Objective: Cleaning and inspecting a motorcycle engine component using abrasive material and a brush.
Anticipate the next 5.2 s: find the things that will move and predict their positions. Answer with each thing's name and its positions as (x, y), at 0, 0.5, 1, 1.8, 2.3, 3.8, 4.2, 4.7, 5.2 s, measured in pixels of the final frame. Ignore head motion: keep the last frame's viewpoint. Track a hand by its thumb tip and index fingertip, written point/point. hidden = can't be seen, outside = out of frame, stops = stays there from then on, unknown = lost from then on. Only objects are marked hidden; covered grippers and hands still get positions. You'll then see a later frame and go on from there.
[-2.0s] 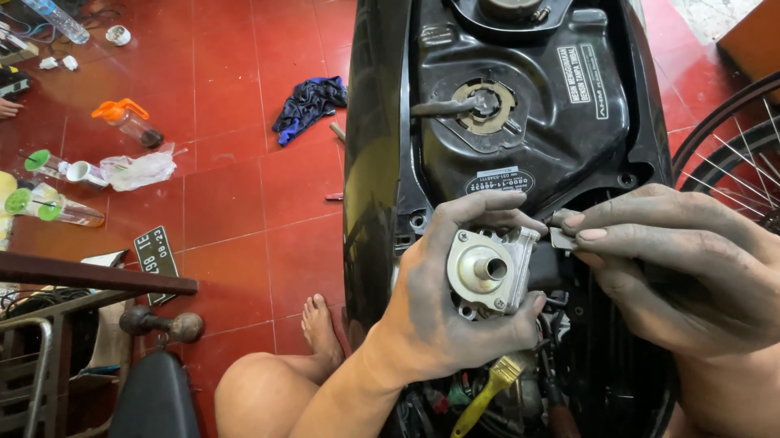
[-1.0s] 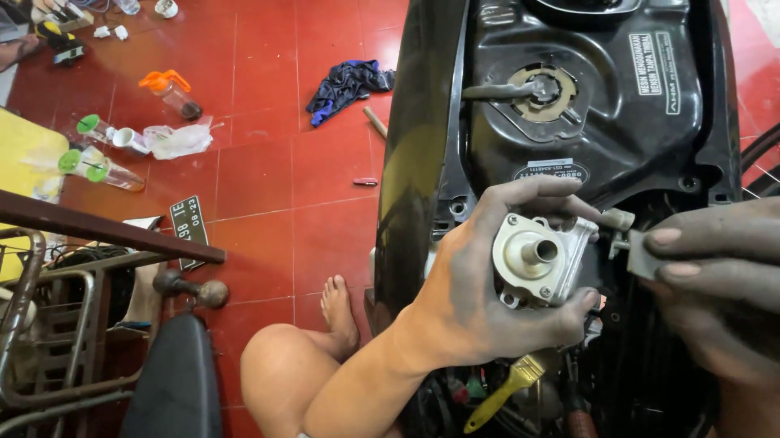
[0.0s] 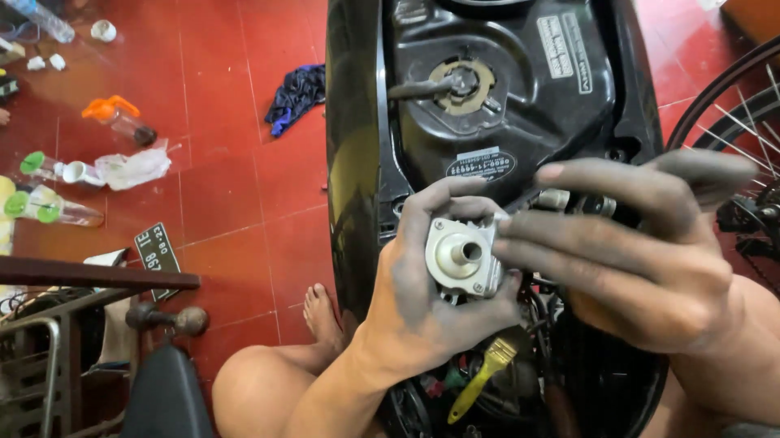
silver metal engine valve: (466, 257) (467, 268) (467, 248) (477, 277) (475, 275) (476, 265) (479, 290) (509, 266) (502, 274)
small gray sandpaper piece: hidden hidden hidden (517, 267) (520, 250) hidden hidden (603, 219) (567, 266)
left hand: (506, 303)/(468, 184) (515, 301)/(475, 193) (514, 302)/(469, 186) (548, 364)/(491, 244) (516, 333)/(477, 249) (532, 325)/(482, 248) (540, 364)/(469, 259) (550, 329)/(499, 206) (556, 322)/(522, 211)
right hand: (541, 265)/(503, 260) (521, 243)/(499, 236) (528, 271)/(505, 264) (557, 311)/(531, 291) (564, 326)/(515, 289) (568, 341)/(527, 291) (576, 208)/(573, 202) (622, 223)/(644, 209) (582, 277)/(595, 265)

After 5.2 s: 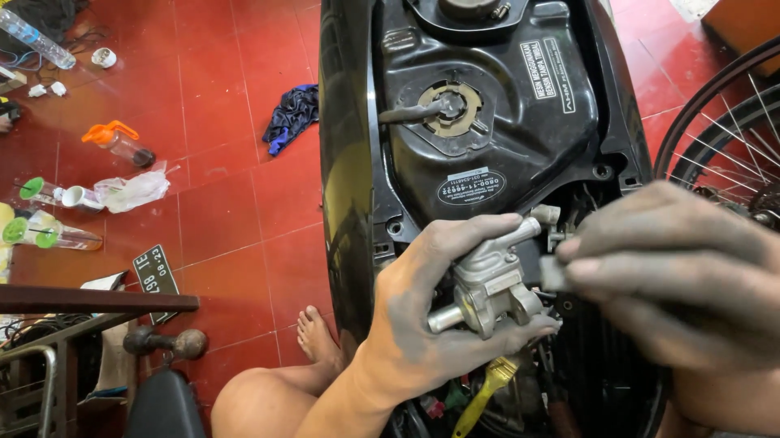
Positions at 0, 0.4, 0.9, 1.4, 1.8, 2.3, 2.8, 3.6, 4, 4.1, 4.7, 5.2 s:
silver metal engine valve: (490, 283) (501, 293) (498, 339) (511, 344) (505, 350) (504, 339) (509, 336) (449, 297) (487, 320) (499, 344) (452, 400) (450, 426)
small gray sandpaper piece: (555, 274) (565, 295) (543, 288) (556, 309) (540, 306) (551, 305) (543, 297) hidden hidden hidden (517, 304) hidden
yellow paintbrush: (485, 395) (485, 395) (485, 395) (485, 395) (485, 395) (485, 395) (485, 395) (485, 395) (485, 395) (485, 395) (485, 395) (513, 341)
left hand: (545, 331)/(508, 221) (550, 346)/(524, 229) (545, 396)/(526, 273) (551, 406)/(553, 290) (569, 404)/(562, 302) (560, 393)/(544, 277) (565, 381)/(560, 281) (508, 387)/(456, 233) (563, 422)/(494, 267) (562, 426)/(507, 283) outside/(453, 361) outside/(458, 386)
right hand: (570, 284)/(582, 272) (573, 311)/(579, 281) (532, 321)/(483, 254) (573, 341)/(479, 292) (535, 337)/(479, 294) (553, 337)/(461, 291) (535, 331)/(459, 292) (531, 277)/(538, 248) (680, 347)/(651, 307) (658, 362)/(643, 318) (583, 376)/(575, 343) (520, 347)/(532, 315)

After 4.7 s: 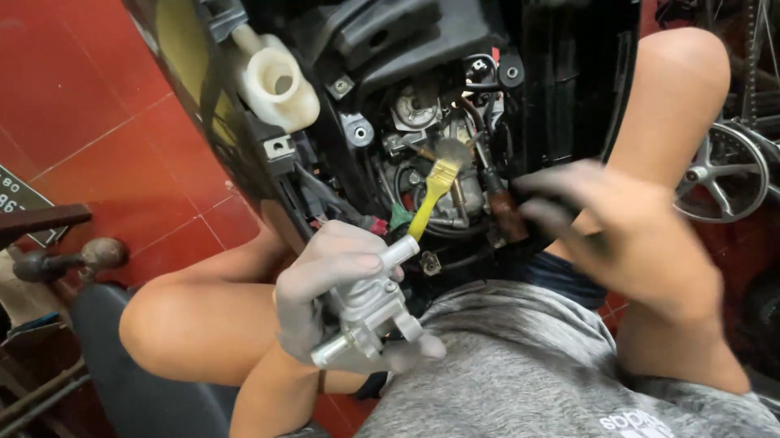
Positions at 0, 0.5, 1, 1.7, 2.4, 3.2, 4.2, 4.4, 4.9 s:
silver metal engine valve: (372, 307) (378, 331) (385, 333) (396, 297) (348, 183) (418, 189) (367, 180) (365, 220) (320, 157)
small gray sandpaper piece: (452, 152) hidden hidden hidden (566, 169) (504, 236) (417, 245) (436, 265) (347, 258)
yellow paintbrush: (434, 192) (442, 221) (468, 230) (445, 297) outside stops
left hand: (438, 333)/(361, 263) (441, 343)/(376, 288) (450, 347)/(387, 292) (458, 329)/(390, 233) (416, 335)/(359, 17) (397, 316)/(443, 36) (306, 312)/(390, 53) (290, 329)/(370, 69) (210, 266)/(351, 29)
right hand: (532, 219)/(524, 184) (462, 202)/(472, 161) (515, 200)/(527, 152) (438, 132)/(443, 119) (631, 178)/(647, 156) (477, 218)/(497, 183) (411, 227)/(375, 174) (431, 242)/(413, 236) (400, 225)/(333, 164)

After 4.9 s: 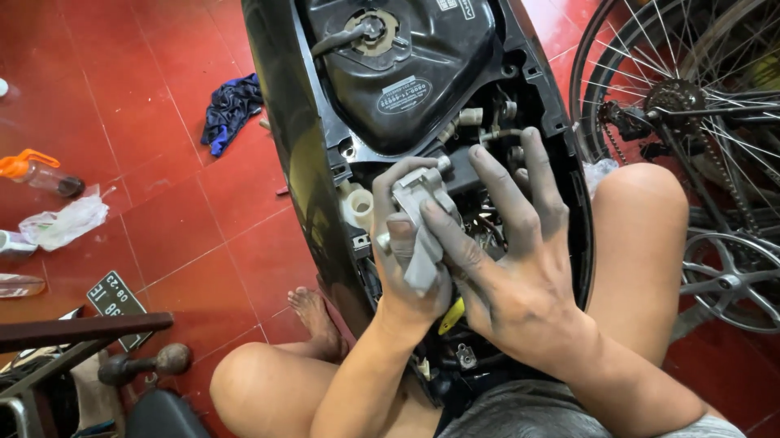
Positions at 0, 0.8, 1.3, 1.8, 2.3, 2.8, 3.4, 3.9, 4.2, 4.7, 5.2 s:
silver metal engine valve: (423, 197) (430, 198) (437, 185) (474, 218) (482, 235) (481, 213) (500, 192) (474, 222) (465, 220) (471, 238) (458, 230)
small gray sandpaper piece: (424, 258) (538, 196) (524, 216) (557, 242) (559, 232) (518, 246) (549, 232) (511, 230) (514, 244) (519, 267) (497, 262)
left hand: (398, 218)/(429, 162) (387, 195)/(438, 157) (416, 198)/(439, 140) (508, 246)/(465, 162) (514, 264)/(490, 170) (516, 241)/(469, 163) (539, 266)/(424, 138) (515, 241)/(469, 196) (498, 231)/(464, 191) (504, 259)/(469, 199) (481, 243)/(457, 199)
right hand: (447, 251)/(423, 207) (508, 224)/(515, 210) (534, 266)/(551, 268) (579, 254)/(571, 237) (581, 238)/(600, 212) (520, 261)/(527, 220) (549, 213)/(552, 193) (518, 240)/(512, 229) (507, 250)/(506, 224) (508, 248)/(499, 235) (502, 245)/(500, 233)

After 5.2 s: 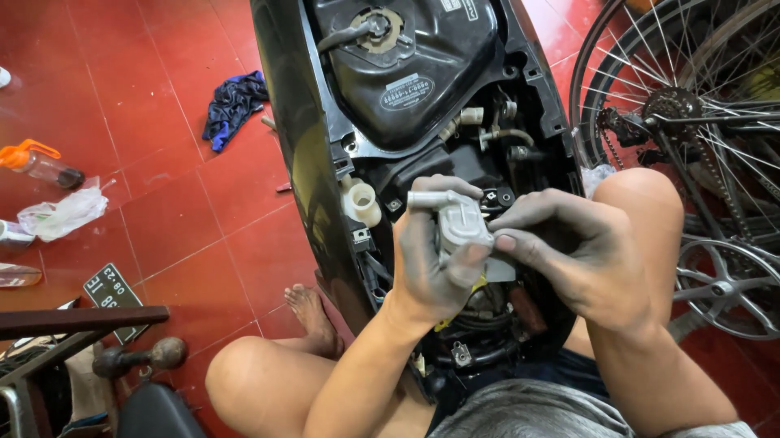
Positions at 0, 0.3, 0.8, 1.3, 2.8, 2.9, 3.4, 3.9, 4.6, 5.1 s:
silver metal engine valve: (462, 229) (456, 225) (453, 217) (444, 225) (424, 214) (430, 213) (421, 214) (456, 216) (502, 217) (509, 222)
small gray sandpaper piece: (498, 263) (500, 239) (489, 228) hidden hidden hidden (530, 233) (582, 209) (546, 201) (547, 211)
left hand: (485, 242)/(462, 199) (480, 240)/(463, 195) (491, 224)/(469, 203) (452, 234)/(465, 203) (412, 214)/(443, 191) (401, 200)/(451, 194) (398, 213)/(429, 177) (509, 235)/(443, 168) (493, 221)/(506, 170) (506, 223)/(515, 182)
right hand: (504, 247)/(503, 235) (499, 254)/(493, 244) (491, 233)/(491, 243) (479, 255)/(475, 229) (475, 238)/(452, 209) (477, 226)/(454, 207) (555, 224)/(515, 216) (618, 202)/(574, 185) (553, 203)/(545, 168) (538, 226)/(532, 203)

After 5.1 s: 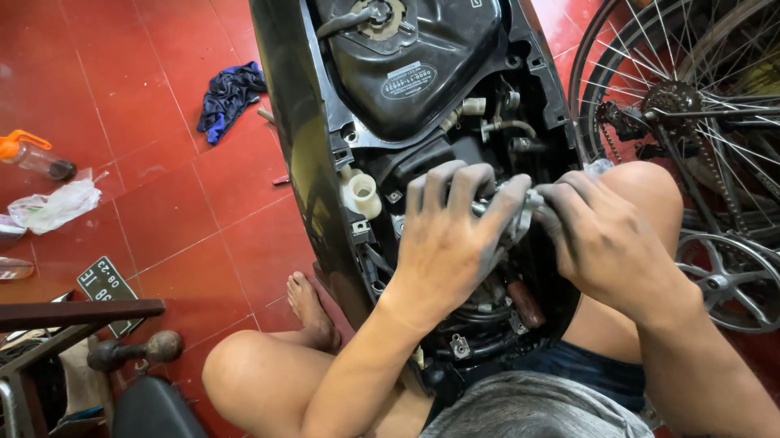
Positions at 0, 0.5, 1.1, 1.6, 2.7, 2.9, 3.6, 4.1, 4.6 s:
silver metal engine valve: (514, 213) (523, 228) (501, 227) (504, 225) (485, 227) (495, 220) (505, 236) (494, 235) (483, 210)
small gray sandpaper piece: (552, 202) (552, 210) (548, 217) (543, 223) (522, 254) (529, 215) (528, 236) (526, 254) (527, 215)
left hand: (510, 213)/(522, 172) (541, 258)/(522, 191) (540, 267)/(509, 215) (543, 266)/(504, 195) (504, 268)/(495, 234) (535, 267)/(497, 201) (529, 258)/(506, 187) (500, 252)/(504, 255) (518, 254)/(494, 205)
right hand: (542, 218)/(537, 194) (558, 221)/(545, 195) (546, 227)/(547, 226) (552, 228)/(535, 198) (528, 265)/(528, 248) (531, 220)/(530, 219) (547, 197)/(537, 210) (528, 247)/(536, 248) (546, 233)/(530, 200)

